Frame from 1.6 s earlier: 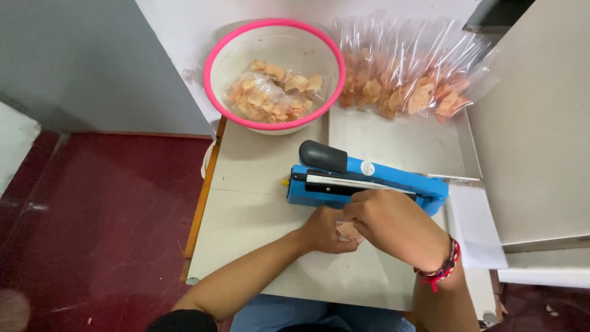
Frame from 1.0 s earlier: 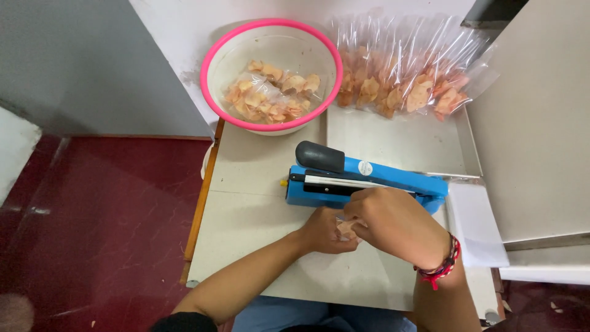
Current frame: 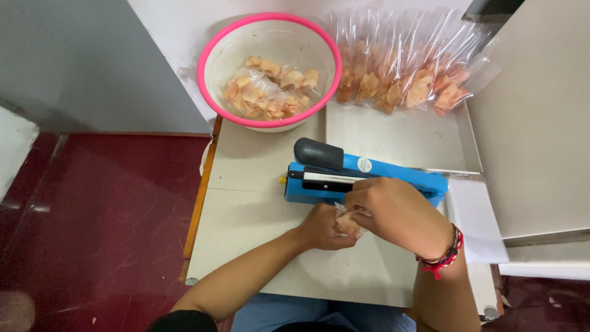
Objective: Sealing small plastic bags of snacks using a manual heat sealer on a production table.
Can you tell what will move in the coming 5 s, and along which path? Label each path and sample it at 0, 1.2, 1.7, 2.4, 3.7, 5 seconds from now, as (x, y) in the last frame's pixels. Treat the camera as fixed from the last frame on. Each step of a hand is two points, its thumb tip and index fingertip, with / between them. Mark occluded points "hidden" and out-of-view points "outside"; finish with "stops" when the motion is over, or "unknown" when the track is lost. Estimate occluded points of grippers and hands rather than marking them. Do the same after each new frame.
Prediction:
small clear bag of chips: (347, 223) (348, 220) (348, 220) (348, 226) (363, 230) (351, 214)
left hand: (361, 234)/(340, 233) (357, 236)/(351, 223) (357, 238)/(353, 223) (361, 237)/(344, 236) (373, 254)/(382, 246) (360, 217)/(361, 219)
right hand: (356, 215)/(349, 213) (367, 211)/(358, 212) (365, 210)/(356, 210) (349, 214)/(343, 212) (364, 180)/(361, 178) (355, 144)/(358, 168)

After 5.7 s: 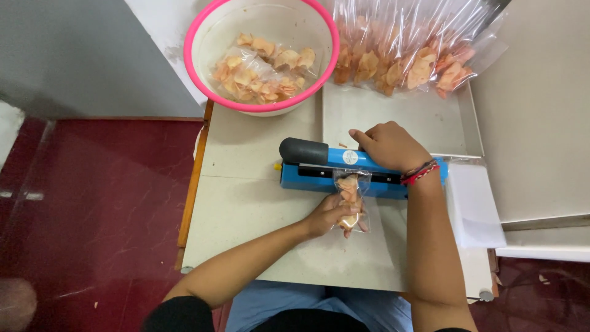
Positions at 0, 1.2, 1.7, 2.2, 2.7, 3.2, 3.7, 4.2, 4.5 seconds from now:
left hand: (361, 206)/(362, 207) (354, 201)/(373, 200) (335, 171)/(367, 190) (331, 164)/(369, 193) (331, 165)/(364, 194) (335, 174)/(361, 193) (337, 182)/(368, 196) (339, 183)/(358, 197) (345, 186)/(355, 200)

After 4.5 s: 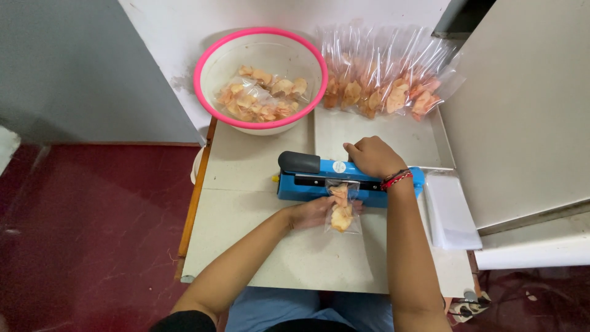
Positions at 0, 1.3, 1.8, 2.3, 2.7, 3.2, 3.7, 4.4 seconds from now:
left hand: (337, 189)/(346, 202) (340, 188)/(347, 199) (341, 187)/(352, 201) (342, 190)/(350, 203) (340, 188)/(352, 201) (342, 194)/(354, 203) (345, 200)/(357, 208) (346, 212)/(358, 209)

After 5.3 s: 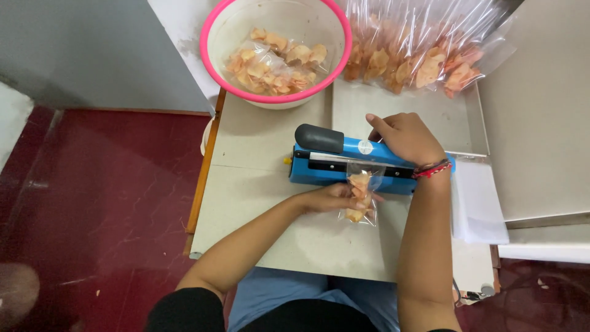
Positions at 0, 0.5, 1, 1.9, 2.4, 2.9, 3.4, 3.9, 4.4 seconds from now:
small clear bag of chips: (360, 195) (360, 193) (362, 201) (361, 218) (363, 221) (362, 219) (363, 211) (362, 210) (368, 207)
left hand: (368, 207)/(371, 203) (364, 217)/(378, 203) (370, 227)/(369, 213) (376, 229)/(363, 217) (374, 229)/(372, 215) (372, 228)/(373, 211) (373, 225)/(355, 214) (373, 230)/(370, 209) (377, 220)/(379, 230)
right hand: (367, 115)/(367, 141) (407, 105)/(399, 125) (411, 168)/(404, 180) (365, 192)/(379, 210) (367, 193)/(384, 219) (371, 214)/(372, 216) (380, 209)/(386, 215) (388, 204)/(386, 202) (465, 209)/(433, 209)

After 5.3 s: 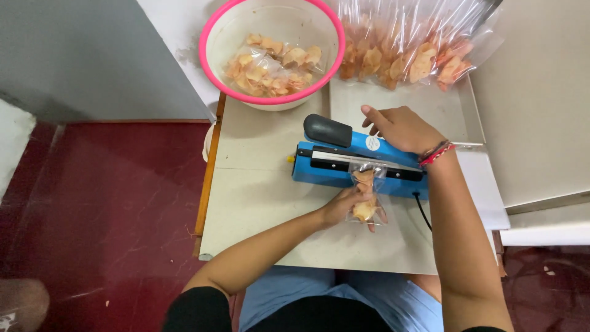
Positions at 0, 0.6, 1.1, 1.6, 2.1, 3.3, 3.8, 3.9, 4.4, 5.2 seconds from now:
left hand: (373, 196)/(380, 197) (373, 190)/(383, 188) (379, 188)/(381, 194) (371, 192)/(385, 190) (365, 186)/(386, 196) (369, 190)/(383, 195) (371, 195)/(384, 195) (373, 198)/(385, 196) (371, 204)/(388, 194) (374, 218)/(386, 201)
right hand: (365, 105)/(365, 132) (352, 116)/(360, 144) (351, 126)/(357, 145) (351, 127)/(356, 144) (352, 128)/(355, 145) (355, 128)/(357, 146) (355, 128)/(358, 144) (355, 127)/(358, 145) (354, 126)/(356, 143) (399, 143)/(393, 141)

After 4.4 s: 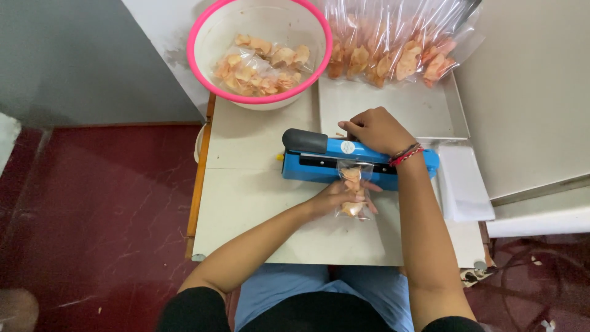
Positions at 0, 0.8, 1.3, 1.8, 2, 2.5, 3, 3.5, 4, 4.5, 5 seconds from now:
small clear bag of chips: (353, 190) (356, 193) (353, 209) (357, 211) (354, 213) (357, 212) (357, 211) (367, 208) (343, 206) outside (292, 26)
left hand: (363, 200)/(379, 190) (366, 213)/(377, 197) (360, 221)/(358, 214) (364, 223)/(359, 212) (361, 221)/(357, 213) (364, 222)/(375, 204) (360, 222)/(371, 205) (370, 221)/(368, 200) (348, 218)/(346, 192) (273, 12)/outside (278, 29)/(288, 17)
right hand: (344, 123)/(346, 141) (387, 138)/(381, 137) (347, 177)/(368, 197) (360, 181)/(379, 201) (358, 183)/(377, 206) (373, 190)/(381, 206) (368, 198)/(380, 207) (388, 191)/(390, 207) (409, 190)/(406, 178) (368, 197)/(370, 194) (369, 196)/(370, 201)

